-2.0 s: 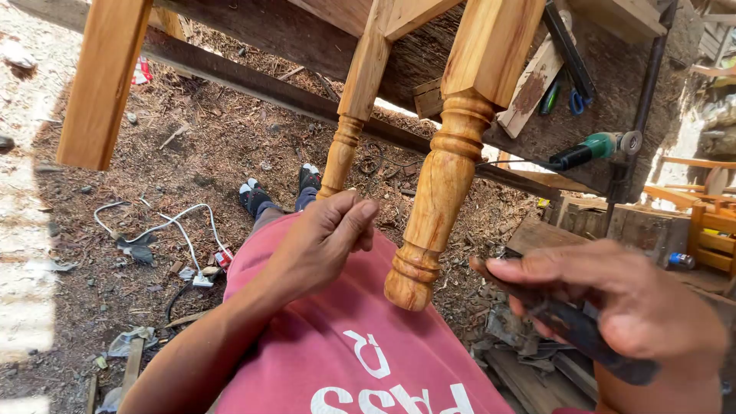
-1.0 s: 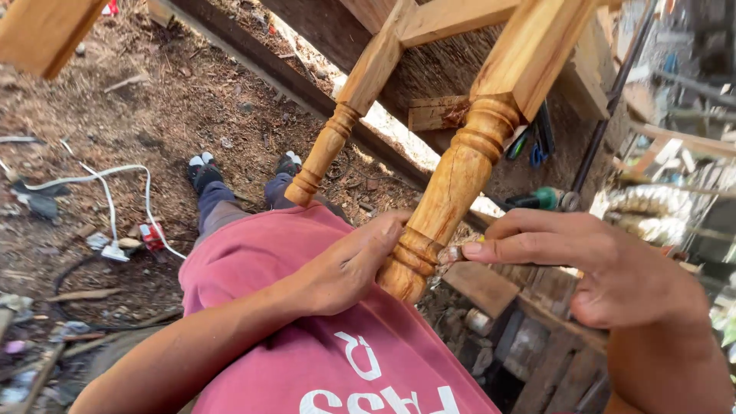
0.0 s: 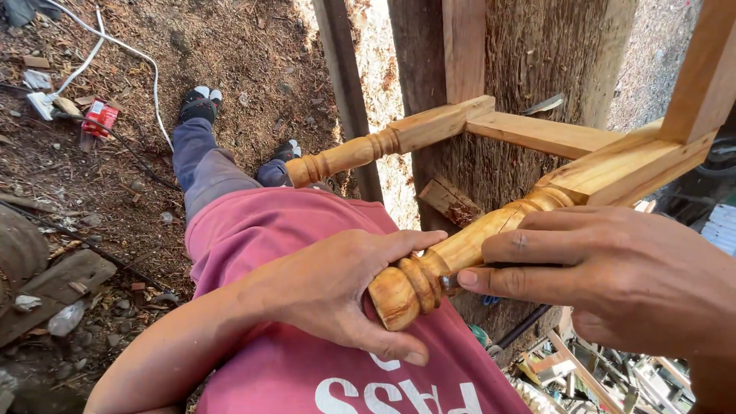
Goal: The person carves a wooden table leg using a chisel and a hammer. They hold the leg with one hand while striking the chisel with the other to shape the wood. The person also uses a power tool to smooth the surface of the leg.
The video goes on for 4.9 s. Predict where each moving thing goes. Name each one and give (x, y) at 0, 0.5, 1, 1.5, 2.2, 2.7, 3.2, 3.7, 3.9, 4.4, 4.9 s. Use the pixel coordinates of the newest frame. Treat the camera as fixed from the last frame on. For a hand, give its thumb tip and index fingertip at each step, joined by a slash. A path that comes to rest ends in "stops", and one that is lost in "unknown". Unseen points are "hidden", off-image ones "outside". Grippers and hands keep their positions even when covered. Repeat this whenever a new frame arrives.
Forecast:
black-handled chisel: (492, 271) (504, 288) (521, 295) (505, 280) (511, 300) (522, 313) (513, 293) (520, 318) (519, 306) (511, 280) (519, 300)
left hand: (418, 361)/(448, 237) (411, 347)/(452, 247) (404, 344)/(445, 250) (397, 348)/(447, 245) (400, 344)/(448, 243) (399, 344)/(441, 243) (394, 342)/(453, 245) (397, 340)/(446, 238) (391, 340)/(450, 245) (398, 347)/(447, 240) (393, 349)/(454, 234)
right hand: (584, 283)/(462, 275) (527, 321)/(462, 280) (527, 326)/(478, 274) (563, 331)/(464, 289) (534, 348)/(464, 290) (541, 355)/(478, 296) (545, 323)/(463, 288) (526, 369)/(482, 302) (545, 359)/(468, 295) (542, 291)/(455, 279) (536, 342)/(470, 289)

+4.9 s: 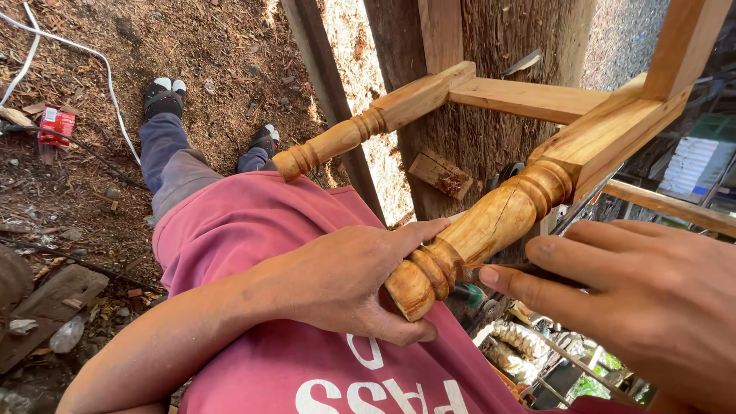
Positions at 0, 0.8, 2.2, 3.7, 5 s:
black-handled chisel: (538, 273) (541, 283) (518, 273) (556, 252) (459, 251)
left hand: (425, 335)/(468, 216) (428, 332)/(446, 224) (430, 338)/(441, 266) (533, 349)/(523, 341) (448, 172)/(483, 161)
right hand: (557, 310)/(489, 267) (522, 296)/(521, 276) (536, 305)/(527, 295) (564, 264)/(549, 237) (464, 241)/(470, 225)

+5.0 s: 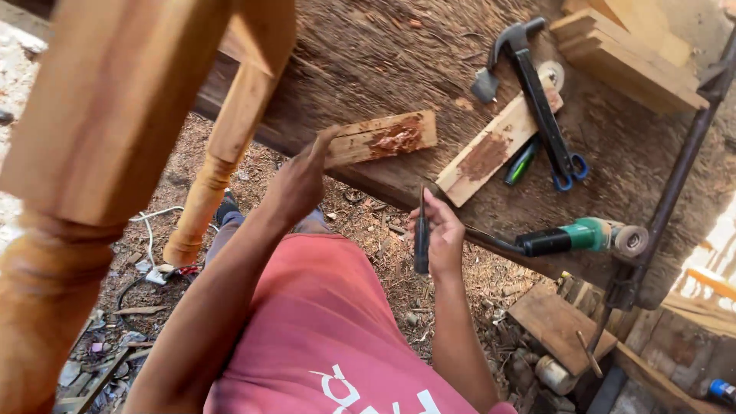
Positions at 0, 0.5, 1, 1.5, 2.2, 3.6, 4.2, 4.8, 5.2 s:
black-handled chisel: (421, 233) (441, 168) (431, 163) (440, 189) (254, 394) outside outside outside outside
short wood scrap with a lump of reddish filler: (378, 138) (381, 137) (384, 138) (383, 138) (407, 137) stops
left hand: (315, 170)/(340, 129) (339, 171)/(339, 122) (338, 168)/(338, 121) (340, 167)/(337, 117) (150, 279)/(144, 318) (123, 288)/(129, 277) (118, 306)/(127, 305) (123, 305)/(131, 304) (126, 309)/(135, 307)
right hand: (416, 220)/(425, 193) (451, 182)/(426, 158) (447, 174)/(420, 160) (432, 190)/(416, 161) (238, 321)/(233, 352) outside (56, 404)/outside outside outside

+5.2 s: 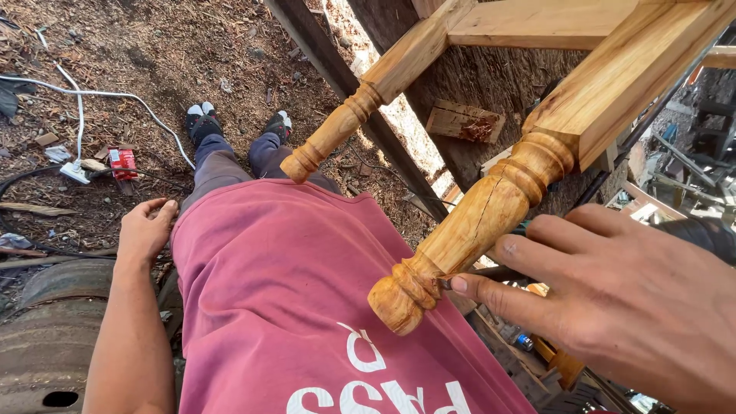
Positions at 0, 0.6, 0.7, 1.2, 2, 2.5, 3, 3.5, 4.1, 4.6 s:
black-handled chisel: (500, 274) (513, 277) (513, 274) (509, 264) (487, 294) (603, 342) (604, 327) (480, 379) (411, 348) (421, 334)
left hand: (175, 203)/(170, 203) (165, 202)/(161, 204) (164, 205)/(160, 207) (167, 209)/(163, 211) (169, 211)/(167, 210) (150, 212)/(148, 213) (303, 104)/(284, 138) (549, 163)/(524, 170) (568, 161)/(552, 170) (562, 167)/(546, 171)
right hand: (525, 301)/(460, 272) (533, 291)/(471, 274) (543, 279)/(473, 277) (515, 284)/(466, 274) (462, 293)/(526, 317) (674, 389)/(540, 313) (718, 389)/(576, 233) outside/(502, 307) outside/(465, 288) outside/(472, 273)

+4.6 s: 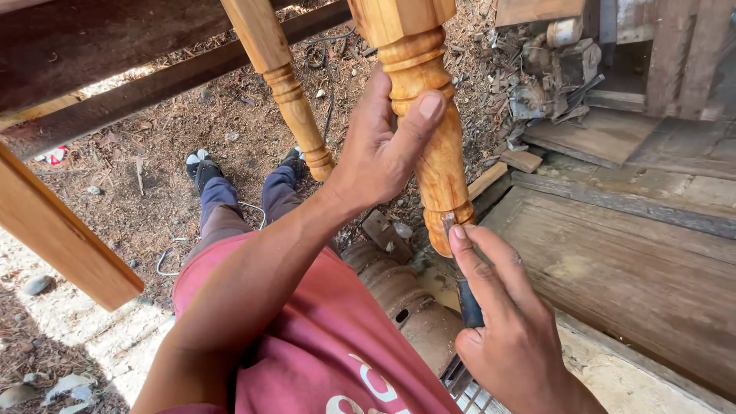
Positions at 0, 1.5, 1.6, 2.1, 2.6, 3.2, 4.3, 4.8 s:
black-handled chisel: (466, 287) (616, 318) (583, 319) (504, 155) (432, 65) (464, 55) outside outside
left hand: (432, 101)/(434, 74) (427, 103)/(430, 66) (427, 100)/(433, 62) (386, 88)/(407, 72) (362, 46)/(366, 69) outside outside outside
right hand: (495, 324)/(458, 233) (651, 312)/(511, 240) (611, 329)/(496, 239) (552, 169)/(494, 97) (432, 41)/(415, 24) (471, 36)/(446, 15) outside outside

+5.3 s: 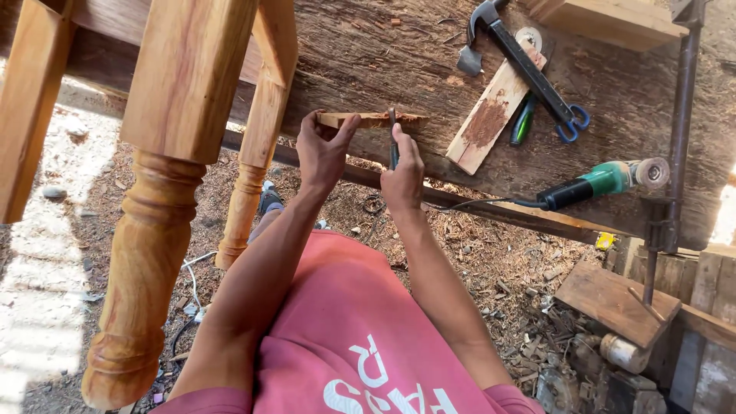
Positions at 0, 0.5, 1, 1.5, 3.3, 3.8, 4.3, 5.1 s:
black-handled chisel: (393, 149) (398, 165) (395, 163) (395, 136) (379, 268) outside outside outside
left hand: (361, 116)/(327, 114) (362, 110)/(328, 112) (358, 113)/(325, 114) (363, 108)/(325, 110) (200, 225)/(201, 233) (128, 249)/(113, 268) (137, 277)/(158, 275) outside
right hand: (400, 158)/(396, 127) (385, 165)/(407, 135) (390, 164)/(399, 129) (400, 159)/(389, 129) (387, 249)/(407, 224) outside/(285, 333) outside unknown

